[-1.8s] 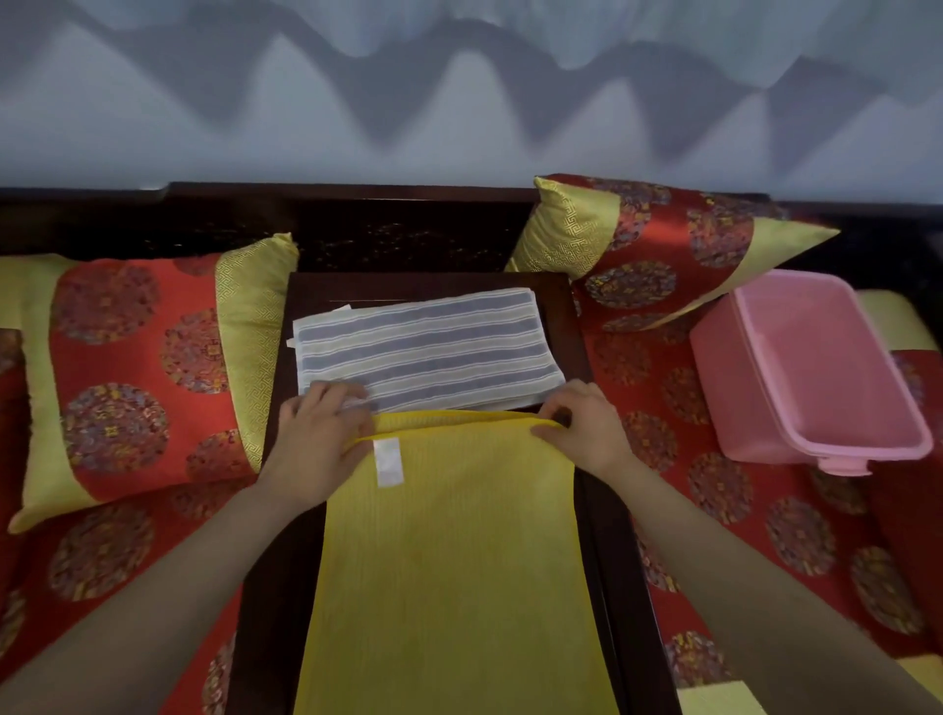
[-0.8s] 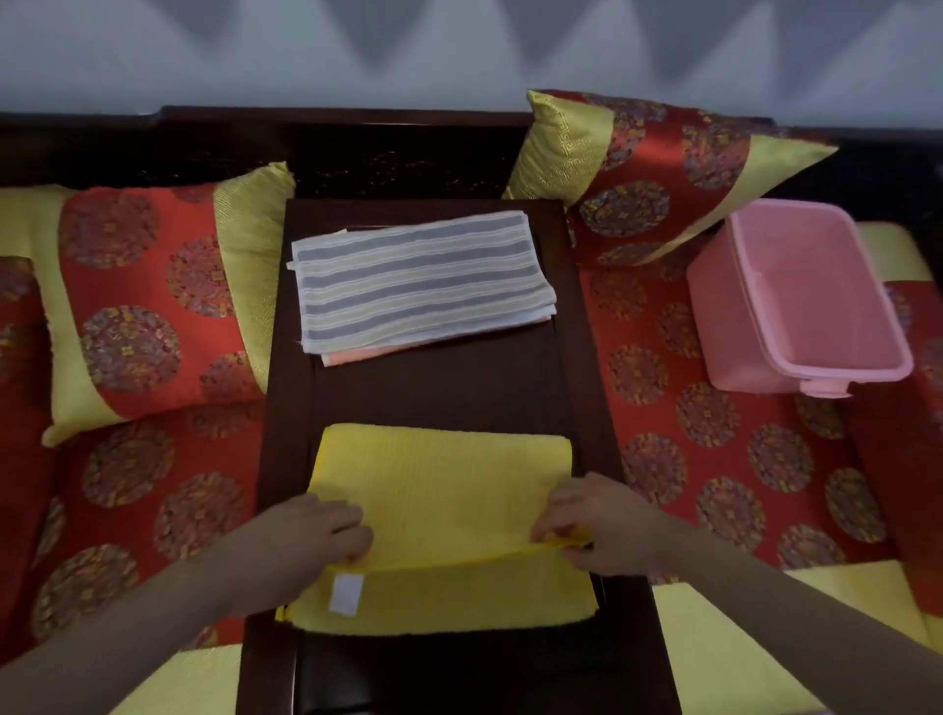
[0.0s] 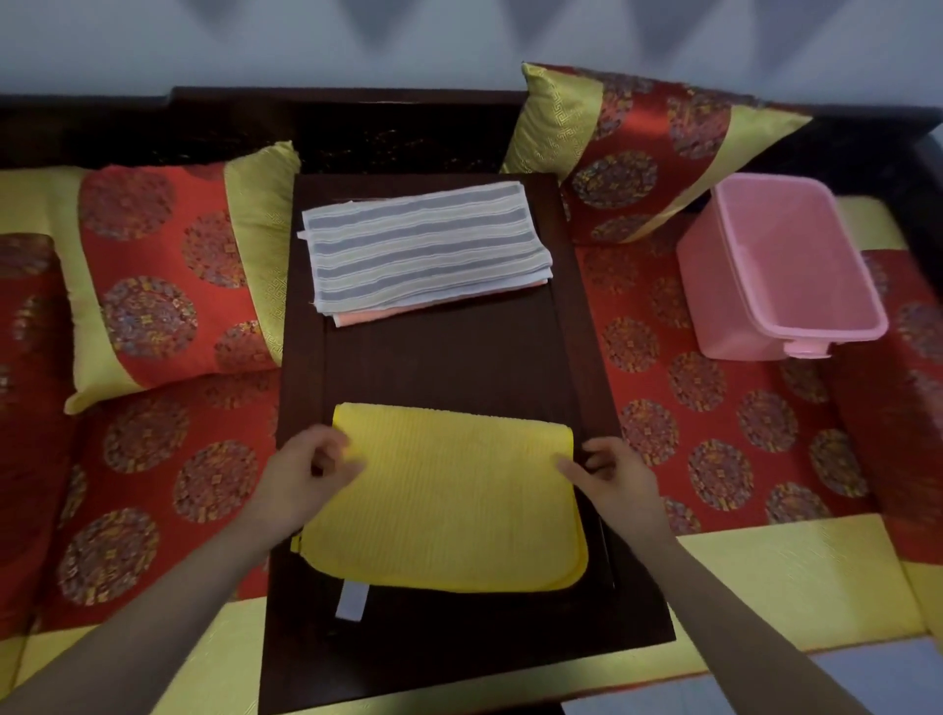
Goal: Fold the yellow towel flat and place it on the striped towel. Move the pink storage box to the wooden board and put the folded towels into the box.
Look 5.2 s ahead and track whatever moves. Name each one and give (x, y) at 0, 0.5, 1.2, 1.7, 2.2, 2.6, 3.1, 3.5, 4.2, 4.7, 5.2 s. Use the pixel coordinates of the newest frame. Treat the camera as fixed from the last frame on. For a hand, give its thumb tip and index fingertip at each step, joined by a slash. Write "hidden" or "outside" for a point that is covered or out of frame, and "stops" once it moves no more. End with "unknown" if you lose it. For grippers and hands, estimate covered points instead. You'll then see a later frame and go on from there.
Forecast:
bright yellow towel: (446, 498) (444, 397) (420, 258) (424, 249) stops
pink plastic storage box: (781, 268) (781, 268) (781, 268) (781, 268) (781, 268) (781, 268) (781, 268) (770, 266) (724, 370) (710, 356) (568, 321)
left hand: (370, 468)/(355, 450) (354, 341)/(331, 318) (383, 249)/(353, 209) (389, 234)/(359, 191) (679, 228)/(654, 174) (831, 323)/(788, 271) (869, 314)/(832, 279) (802, 310)/(758, 327) (727, 330)/(703, 318) (709, 391)/(665, 373) (519, 358)/(509, 363)
right hand: (557, 458)/(578, 445) (553, 363)/(571, 367) (476, 238)/(474, 204) (520, 233)/(550, 192) (855, 272)/(899, 217) outside outside (876, 313)/(878, 302) (880, 295)/(868, 282) outside (839, 290)/(853, 241)

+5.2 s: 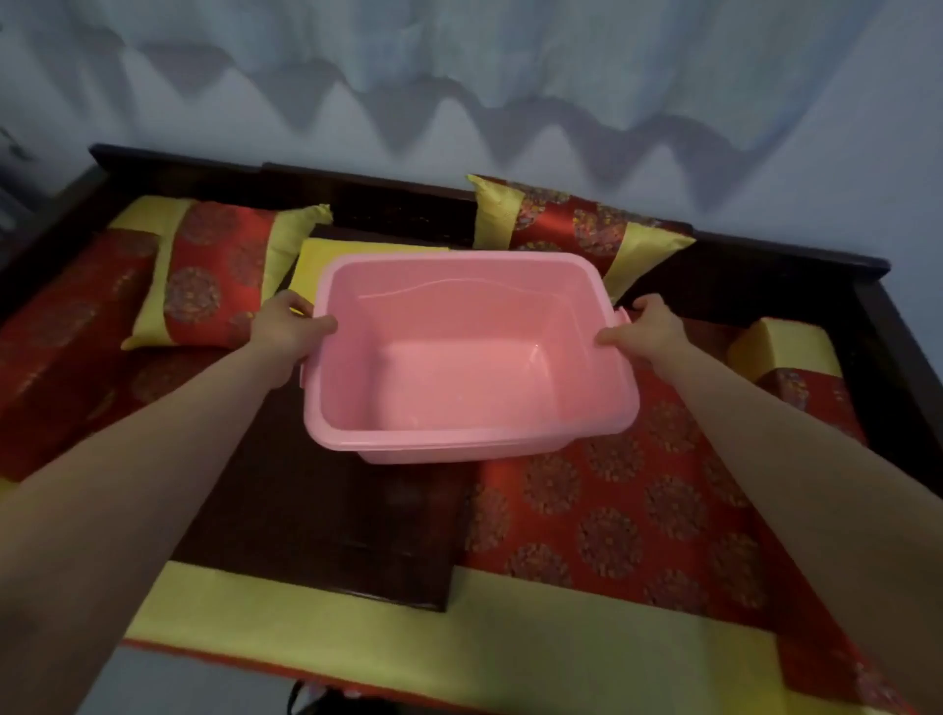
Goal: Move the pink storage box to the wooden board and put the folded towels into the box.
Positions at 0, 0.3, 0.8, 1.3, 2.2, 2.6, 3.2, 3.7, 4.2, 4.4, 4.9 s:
bright yellow towel: (324, 258) (324, 258) (324, 258) (324, 258) (368, 283) (368, 282) (323, 214) (270, 356) (291, 437) (300, 444) outside
blue and white striped towel: (459, 277) (459, 277) (459, 277) (459, 277) (456, 265) (454, 262) (444, 190) (412, 327) (402, 394) (409, 403) (383, 436)
pink plastic storage box: (469, 355) (409, 381) (396, 407) (385, 457) stops
left hand: (333, 322)/(313, 316) (240, 323)/(215, 315) (195, 338)/(187, 336) (243, 238)/(242, 248) (326, 261)/(307, 279) (331, 258)/(320, 263) (265, 172)/(266, 173) (205, 320)/(204, 297) (245, 417)/(246, 379) (244, 426)/(227, 386) (162, 343)/(184, 293)
right hand: (596, 338)/(629, 311) (498, 384)/(514, 375) (435, 405)/(463, 390) (416, 256)/(453, 261) (417, 278)/(460, 291) (411, 272)/(452, 284) (400, 208)/(420, 206) (350, 357)/(399, 342) (357, 441)/(409, 401) (380, 449)/(418, 407) (413, 399)/(419, 350)

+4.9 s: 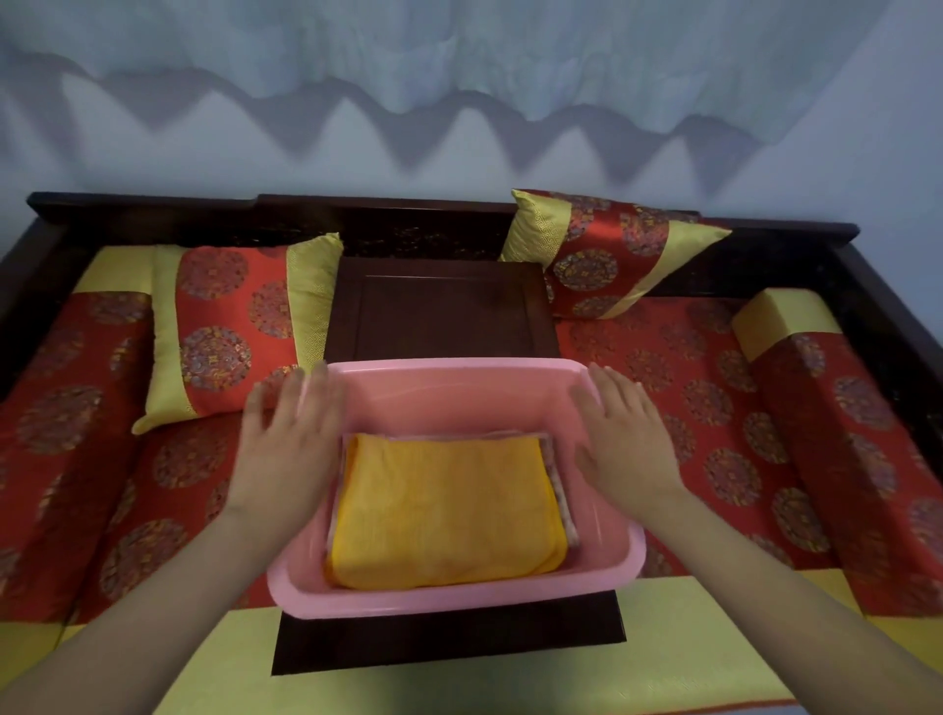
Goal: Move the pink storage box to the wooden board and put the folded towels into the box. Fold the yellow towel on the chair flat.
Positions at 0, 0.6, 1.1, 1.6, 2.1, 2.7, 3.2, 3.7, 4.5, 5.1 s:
pink plastic storage box: (457, 486) (458, 483) (362, 512) outside hidden hidden outside outside outside outside
left hand: (316, 441)/(323, 379) (307, 441)/(297, 471) (107, 556)/(113, 599) unknown
right hand: (589, 445)/(581, 393) (596, 441)/(603, 454) (508, 391)/(506, 403) outside unknown

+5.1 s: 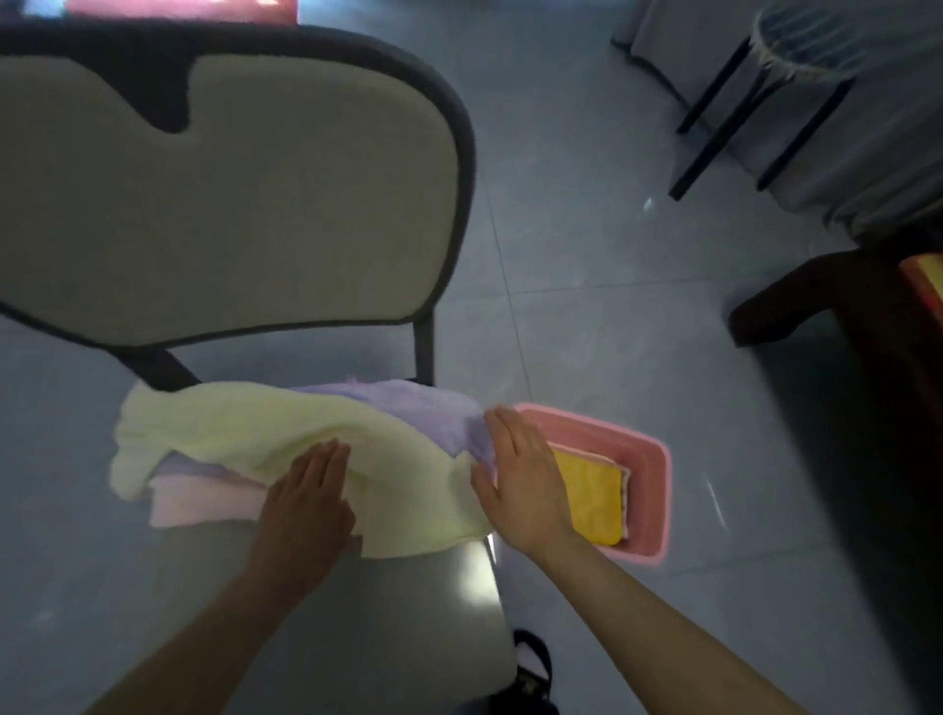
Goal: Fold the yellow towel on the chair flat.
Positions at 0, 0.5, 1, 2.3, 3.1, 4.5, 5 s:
pale yellow towel: (317, 457) (317, 457) (303, 489) (198, 410) (311, 588) (287, 577) (293, 620)
left hand: (343, 511)/(338, 468) (179, 543)/(191, 511) (151, 447)/(151, 482) outside outside (151, 475)/(128, 474) outside
right hand: (476, 461)/(490, 416) (333, 480)/(374, 428) (110, 646)/(151, 623) (159, 199)/(102, 208) (397, 696)/(396, 708) (370, 462)/(368, 460) (403, 709)/(379, 695)

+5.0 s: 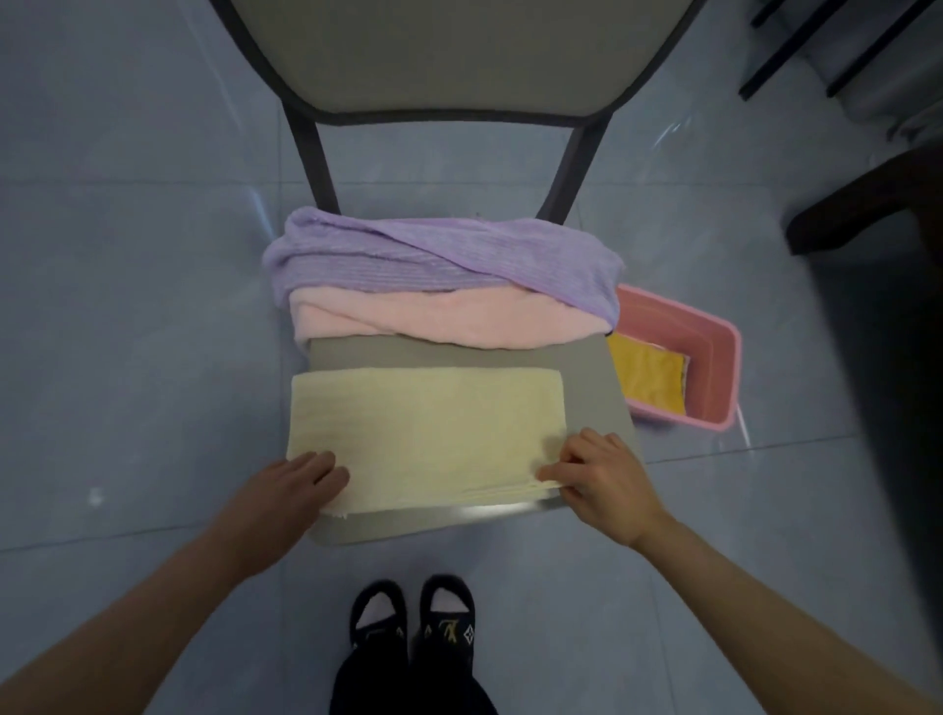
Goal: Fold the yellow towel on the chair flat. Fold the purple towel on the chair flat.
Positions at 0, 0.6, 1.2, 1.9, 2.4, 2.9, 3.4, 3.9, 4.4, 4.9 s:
pale yellow towel: (427, 438) (425, 453) (450, 436) (572, 403) stops
purple ribbed towel: (445, 258) (445, 258) (445, 258) (466, 276) (431, 308) (580, 281) (469, 376) (459, 402) (475, 410) (438, 389)
left hand: (296, 529)/(328, 499) (325, 419)/(308, 436) (402, 451)/(385, 396) (417, 228)/(417, 223) (434, 191)/(424, 182) (500, 74)/(532, 46) (284, 385)/(314, 368) (450, 235)/(457, 228) (533, 232)/(502, 239) (359, 247)/(373, 285)
right hand: (568, 489)/(544, 479) (537, 431)/(558, 413) (512, 442)/(527, 396) (475, 283)/(464, 295) (527, 207)/(513, 199) (726, 169)/(733, 133) (555, 486)/(585, 527) (635, 341)/(651, 356) (594, 362)/(625, 350) (571, 402)/(574, 377)

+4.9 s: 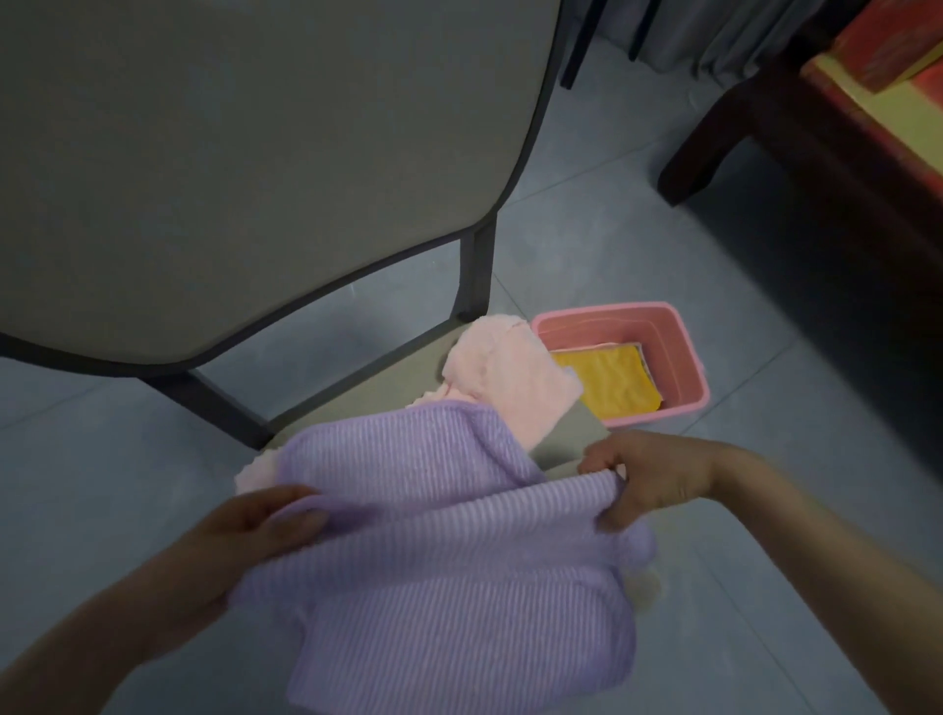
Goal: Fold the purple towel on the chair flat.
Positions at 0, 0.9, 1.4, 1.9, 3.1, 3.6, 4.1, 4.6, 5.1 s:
purple ribbed towel: (449, 553) (434, 562) (421, 582) (461, 509) (487, 575) (481, 554) (491, 608) (495, 588) (488, 581)
left hand: (314, 548)/(339, 531) (314, 459)/(308, 455) (235, 480)/(252, 470) (93, 466)/(97, 432) (327, 525)/(327, 520) (359, 520)/(330, 513) (343, 615)/(318, 617) (456, 626)/(440, 553) (408, 426)/(386, 399)
right hand: (606, 531)/(601, 512) (501, 442)/(477, 403) (531, 467)/(555, 442) (718, 431)/(779, 395) (617, 493)/(624, 497) (583, 490)/(610, 475) (629, 505)/(642, 494) (524, 552)/(521, 493) (525, 529)/(520, 473)

